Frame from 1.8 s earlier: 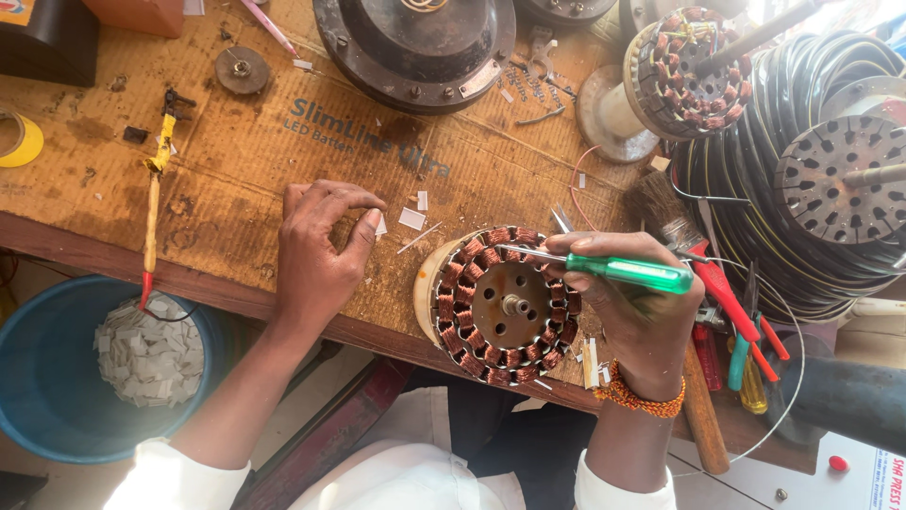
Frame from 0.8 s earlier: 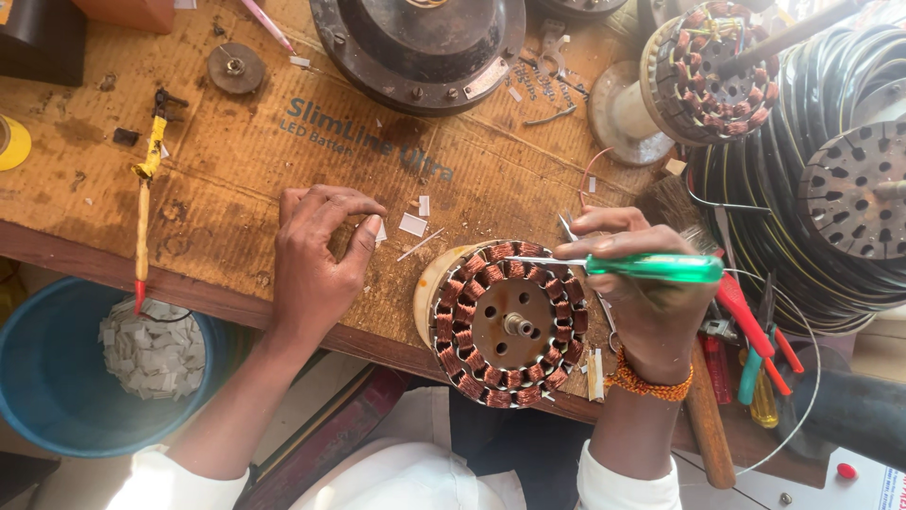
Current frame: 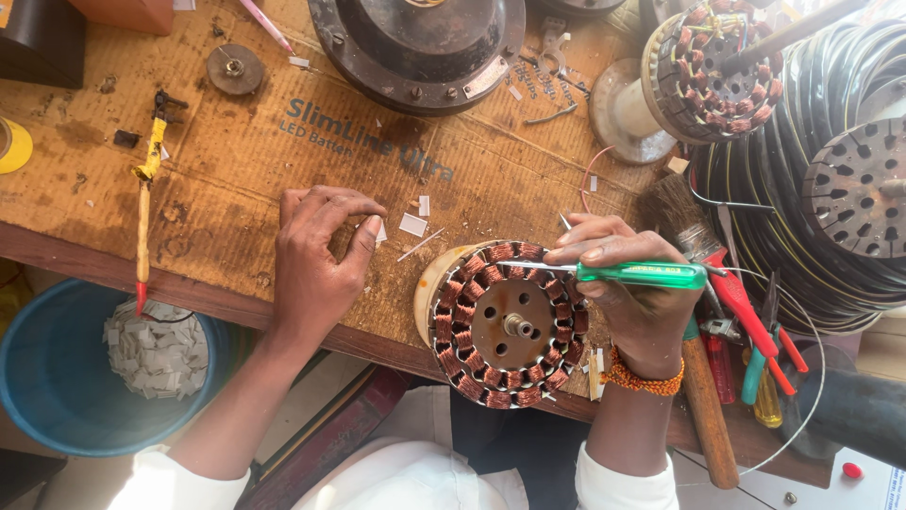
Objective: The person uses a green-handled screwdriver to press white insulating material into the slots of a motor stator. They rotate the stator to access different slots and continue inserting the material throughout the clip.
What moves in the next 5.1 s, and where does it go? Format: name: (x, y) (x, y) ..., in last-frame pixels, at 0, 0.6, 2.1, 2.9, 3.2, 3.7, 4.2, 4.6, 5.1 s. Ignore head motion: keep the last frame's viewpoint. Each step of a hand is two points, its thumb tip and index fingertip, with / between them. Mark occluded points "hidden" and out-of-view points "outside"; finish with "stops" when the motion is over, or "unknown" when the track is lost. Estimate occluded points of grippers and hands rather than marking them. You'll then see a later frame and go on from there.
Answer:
green-handled screwdriver: (604, 271) (630, 294) (559, 241) (613, 272) (580, 250) (550, 274) (828, 502) (749, 509) outside
copper-wound motor stator with shaft: (511, 323) (511, 323) (511, 323) (511, 323) (511, 323) (511, 323) (511, 323) (551, 298) (538, 265)
left hand: (374, 220)/(376, 214) (374, 219)/(377, 213) (372, 221)/(376, 215) (371, 220)/(375, 213) (372, 220)/(376, 214) (376, 221)/(379, 215) (384, 253)/(393, 238) (560, 322)/(605, 331) (586, 356)/(633, 295)
right hand: (585, 287)/(591, 260) (609, 317)/(612, 279) (508, 252)/(539, 236) (550, 272)/(580, 248) (518, 266)/(552, 241) (503, 283)/(521, 257) outside/(818, 483) outside/(737, 492) outside/(749, 498)

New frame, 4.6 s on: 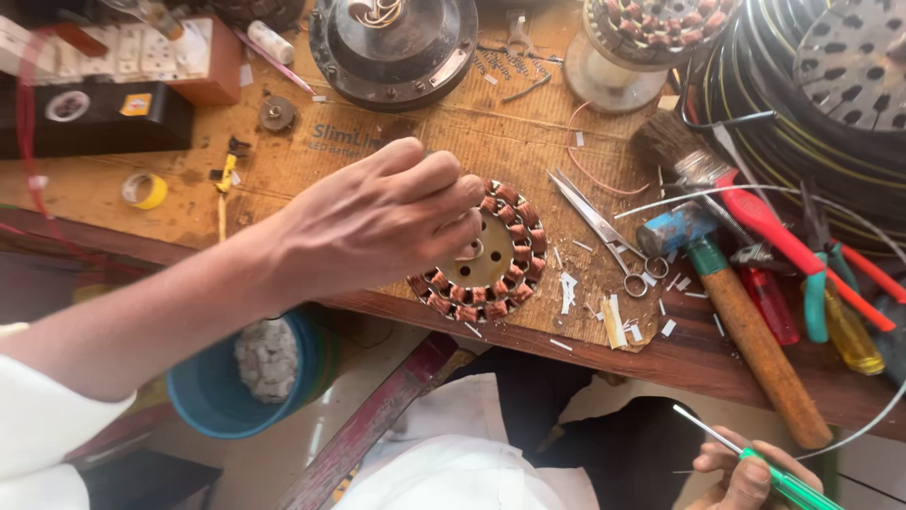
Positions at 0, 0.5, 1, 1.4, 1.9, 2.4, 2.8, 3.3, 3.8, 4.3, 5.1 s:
green-handled screwdriver: (762, 463) outside hidden hidden hidden (798, 489) (718, 455) (627, 373) (660, 385) (574, 357) (634, 309)
copper-wound motor stator with shaft: (476, 251) (445, 215) (465, 213) (460, 283) (465, 282) (528, 329) (589, 364) (559, 324) (598, 341) (527, 332) (507, 292)
cream plastic spool stand: (427, 278) (427, 278) (427, 278) (427, 278) (427, 278) (427, 278) (427, 278) (427, 278) (427, 278) (465, 298) (466, 288)
left hand: (439, 224)/(456, 215) (443, 226)/(462, 189) (454, 180)/(509, 175) (426, 279)/(496, 252) (423, 294)/(493, 259) (496, 356)/(524, 283) (484, 341)/(499, 335) (398, 338)/(399, 302) (421, 328)/(418, 306) (460, 343)/(434, 285) (456, 320)/(444, 266)
right hand: (758, 460)/(752, 454) (816, 494)/(800, 486) (796, 470)/(783, 466) (787, 464)/(777, 463) (781, 478)/(776, 479) (731, 480)/(756, 420) (616, 410)/(633, 371) (557, 327)/(581, 317) (590, 334)/(615, 331) (512, 314)/(530, 304) (578, 269)/(589, 246)

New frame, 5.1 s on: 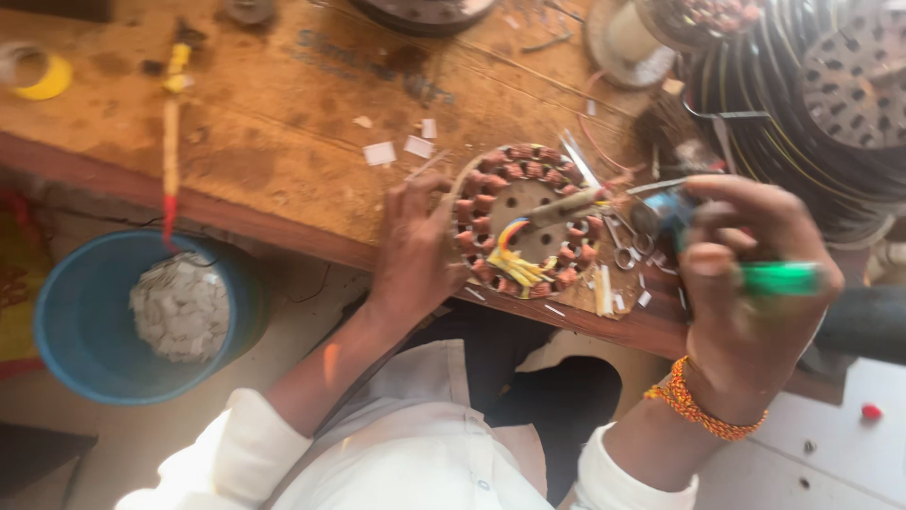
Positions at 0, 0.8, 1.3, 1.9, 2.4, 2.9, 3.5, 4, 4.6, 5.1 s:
green-handled screwdriver: (757, 279) (681, 310) (658, 307) (691, 276) (689, 212) (744, 314) (640, 326) (666, 291) (645, 237) (685, 304)
copper-wound motor stator with shaft: (525, 222) (470, 211) (475, 218) (487, 225) (483, 225) (485, 224) (433, 198) (455, 211) (454, 195) (471, 211)
cream plastic spool stand: (488, 220) (528, 229) (537, 236) hidden hidden hidden hidden hidden hidden hidden
left hand: (474, 256)/(467, 192) (474, 261)/(463, 219) (482, 269)/(475, 226) (492, 274)/(483, 232) (486, 281)/(465, 223) (508, 273)/(475, 211) (400, 255)/(395, 194) (423, 272)/(404, 189) (424, 265)/(421, 187) (464, 247)/(455, 210)
right hand: (688, 222)/(697, 190) (693, 319)/(670, 298) (653, 314)/(661, 294) (677, 279)/(672, 251) (671, 228)/(666, 171) (760, 330)/(736, 289) (631, 330)/(649, 314) (653, 286)/(653, 268) (621, 248)/(633, 233) (692, 305)/(692, 283)

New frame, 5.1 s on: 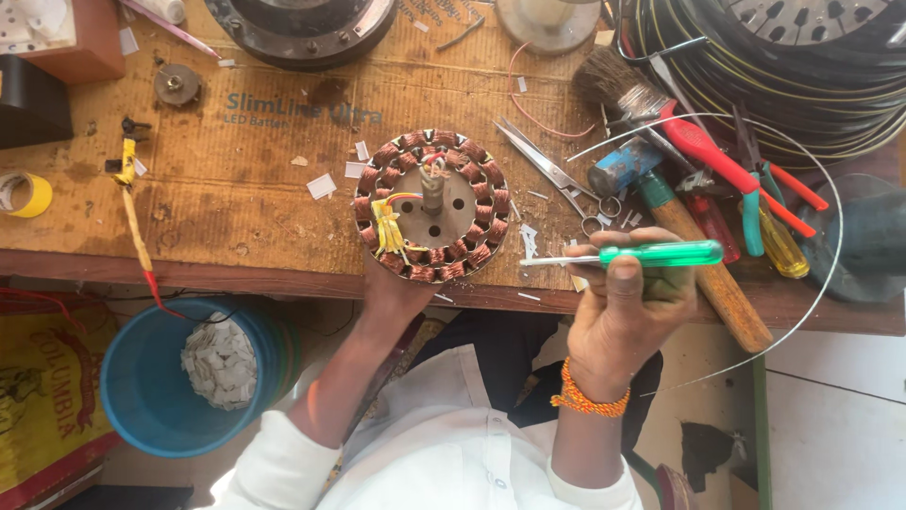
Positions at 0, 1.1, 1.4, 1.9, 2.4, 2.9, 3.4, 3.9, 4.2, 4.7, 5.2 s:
green-handled screwdriver: (623, 256) (559, 272) (569, 232) (549, 226) (596, 253) (519, 289) (551, 226) (551, 239) (506, 292) (565, 231) (556, 190)
copper-wound motor stator with shaft: (432, 205) (432, 186) (431, 183) (423, 172) (422, 163) (420, 157) (420, 152) (415, 148) (407, 159) (414, 141) (417, 139)
cream plastic spool stand: hidden (437, 246) (438, 246) (434, 239) (435, 233) (431, 229) (432, 227) (430, 224) (427, 231) (427, 220) (431, 218)
left hand: (426, 241)/(421, 208) (432, 246)/(419, 194) (430, 247)/(419, 193) (431, 240)/(418, 185) (439, 225)/(422, 179) (431, 226)/(416, 176) (432, 225)/(417, 172) (428, 220)/(421, 179) (447, 208)/(400, 163) (420, 206)/(410, 163) (420, 209)/(409, 162)
right hand: (622, 256)/(633, 232) (521, 255)/(556, 237) (548, 238)/(573, 209) (531, 235)/(555, 196) (588, 253)/(620, 235) (494, 275)/(537, 271) (538, 220)/(565, 193) (513, 235)/(551, 198) (474, 276)/(498, 259) (571, 232)/(574, 206) (536, 193)/(556, 161)

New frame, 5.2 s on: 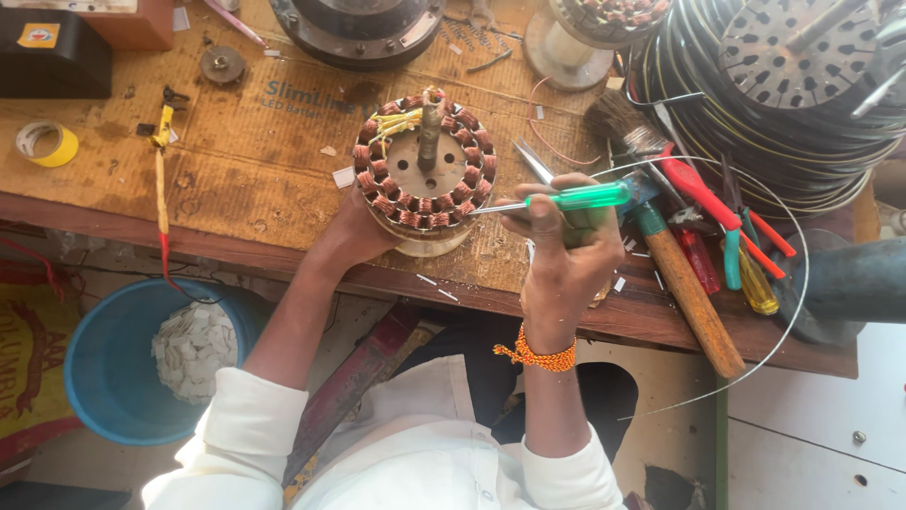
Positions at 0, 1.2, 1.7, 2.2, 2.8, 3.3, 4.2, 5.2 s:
green-handled screwdriver: (555, 201) (487, 306) (523, 269) (530, 281) (563, 245) (563, 223) (560, 203) (553, 231)
right hand: (540, 200)/(555, 180) (461, 290)/(498, 291) (505, 262)/(527, 253) (505, 265)/(525, 255) (557, 240)/(562, 228) (538, 213)/(561, 192) (537, 203)/(550, 187) (518, 221)/(535, 210)

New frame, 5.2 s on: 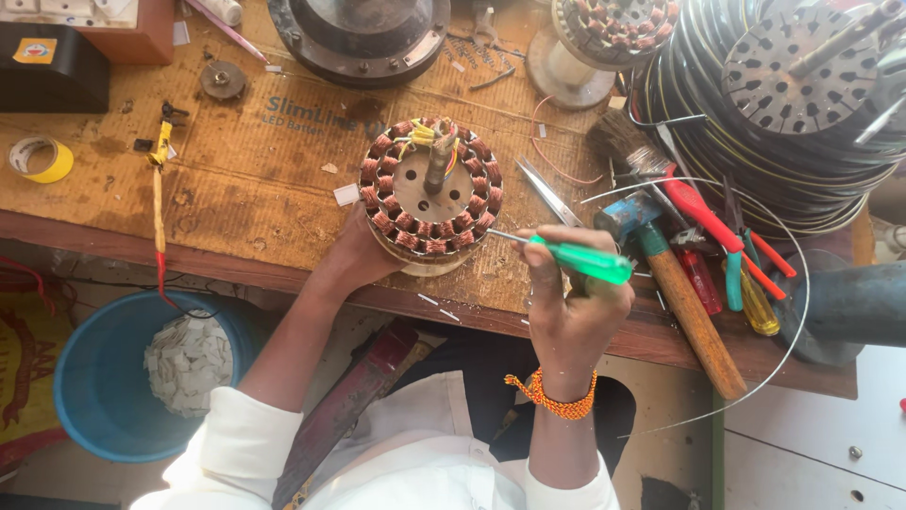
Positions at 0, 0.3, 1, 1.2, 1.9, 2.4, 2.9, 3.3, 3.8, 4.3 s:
green-handled screwdriver: (561, 252) (573, 234) (609, 270) (611, 279) (563, 282) (545, 274) (552, 224) (557, 243) (541, 296) (510, 292)
left hand: (425, 247)/(422, 201) (426, 246)/(418, 200) (454, 234)/(416, 186) (429, 242)/(420, 195) (408, 248)/(415, 200) (411, 245)/(416, 196) (410, 246)/(416, 199) (404, 245)/(411, 202) (430, 245)/(414, 197) (446, 240)/(434, 202)
right hand: (526, 242)/(543, 230) (542, 226)/(552, 211) (600, 264)/(596, 243) (612, 276)/(605, 257) (550, 276)/(555, 261) (518, 254)/(531, 247) (548, 216)/(542, 205) (517, 238)/(528, 226) (524, 290)/(529, 276) (487, 283)/(505, 271)

